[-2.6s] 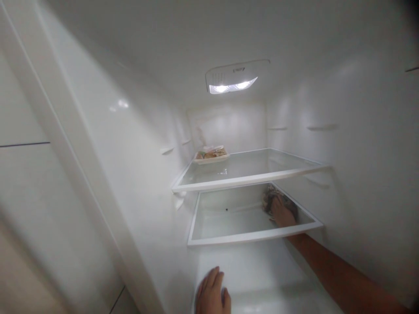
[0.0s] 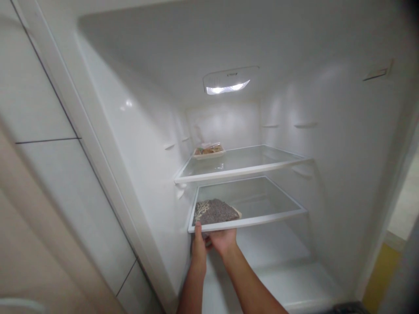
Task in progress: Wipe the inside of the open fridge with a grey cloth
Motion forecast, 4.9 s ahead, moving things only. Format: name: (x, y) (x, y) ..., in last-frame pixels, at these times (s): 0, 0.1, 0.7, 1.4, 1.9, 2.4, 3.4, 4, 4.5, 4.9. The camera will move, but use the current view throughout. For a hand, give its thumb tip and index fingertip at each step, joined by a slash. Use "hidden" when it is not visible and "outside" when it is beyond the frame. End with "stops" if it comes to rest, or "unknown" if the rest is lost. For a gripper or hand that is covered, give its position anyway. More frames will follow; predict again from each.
grey patterned cloth: (216, 215) (220, 217) (282, 229) (241, 219) (286, 217) (260, 207) (267, 201) (267, 193) (212, 196) (233, 192)
right hand: (227, 209)/(218, 204) (232, 210)/(224, 205) (303, 223)/(283, 214) (245, 211)/(242, 209) (302, 216)/(293, 207) (272, 215)/(266, 205) (284, 201)/(276, 193) (276, 193)/(271, 185) (221, 195)/(216, 191) (243, 191)/(238, 185)

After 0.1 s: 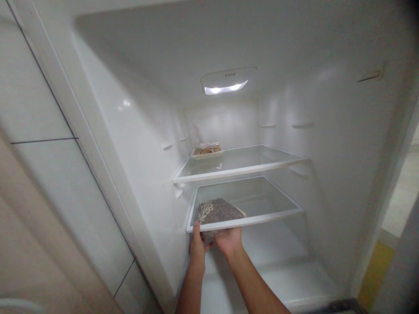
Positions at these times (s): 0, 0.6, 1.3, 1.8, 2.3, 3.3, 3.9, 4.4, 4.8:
grey patterned cloth: (219, 217) (280, 228) (240, 219) (284, 216) (258, 206) (265, 200) (265, 193) (211, 196) (231, 192)
right hand: (231, 210)/(222, 204) (300, 222)/(281, 213) (244, 211)/(241, 209) (300, 216)/(291, 206) (270, 215)/(264, 205) (282, 200)/(274, 193) (274, 193)/(270, 185) (220, 195)/(215, 191) (241, 191)/(237, 185)

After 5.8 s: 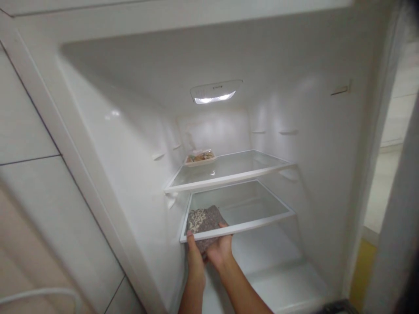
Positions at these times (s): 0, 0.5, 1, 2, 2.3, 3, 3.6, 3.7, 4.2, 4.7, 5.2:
grey patterned cloth: (205, 225) (274, 221) (323, 235) (224, 212) (201, 216) (261, 193) (200, 201) (201, 198) (249, 187) (260, 199) (206, 217)
left hand: (190, 234)/(198, 234) (189, 231)/(198, 237) (189, 230)/(198, 237) (191, 231)/(203, 235) (203, 243)/(212, 241) (192, 237)/(199, 240) (191, 231)/(207, 233) (191, 232)/(206, 233) (191, 232)/(203, 234) (192, 231)/(199, 233) (192, 232)/(199, 232)
right hand: (219, 222)/(207, 219) (289, 226)/(280, 213) (284, 246)/(282, 221) (208, 234)/(210, 213) (183, 239)/(187, 219) (251, 204)/(251, 192) (188, 210)/(192, 198) (187, 211)/(190, 200) (243, 196)/(241, 187) (251, 211)/(251, 197) (194, 239)/(194, 220)

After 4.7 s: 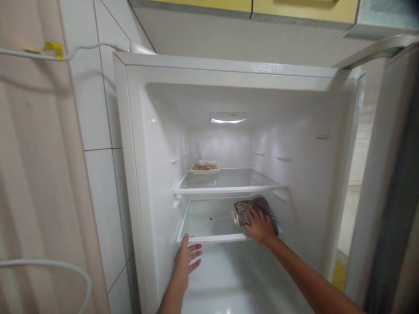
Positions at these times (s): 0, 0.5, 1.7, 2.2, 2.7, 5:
grey patterned cloth: (254, 214) (203, 222) (195, 211) (186, 215) (180, 213) (186, 196)
left hand: (188, 234)/(193, 239) (187, 236)/(193, 237) (186, 244)/(195, 252) unknown
right hand: (245, 224)/(246, 211) (191, 240)/(192, 224) (182, 205)/(180, 206) (174, 219)/(172, 215) (200, 230)/(198, 207) (249, 237)/(243, 228)

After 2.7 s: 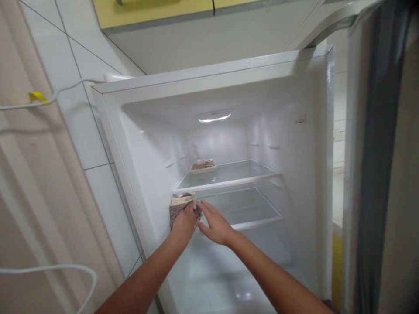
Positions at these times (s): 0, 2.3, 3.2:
grey patterned cloth: (183, 210) (189, 195) (175, 215)
left hand: (197, 216)/(201, 207) (198, 202)/(202, 196) (183, 224)/(189, 211)
right hand: (200, 224)/(197, 203) (250, 227)/(244, 218) (258, 227)/(256, 217)

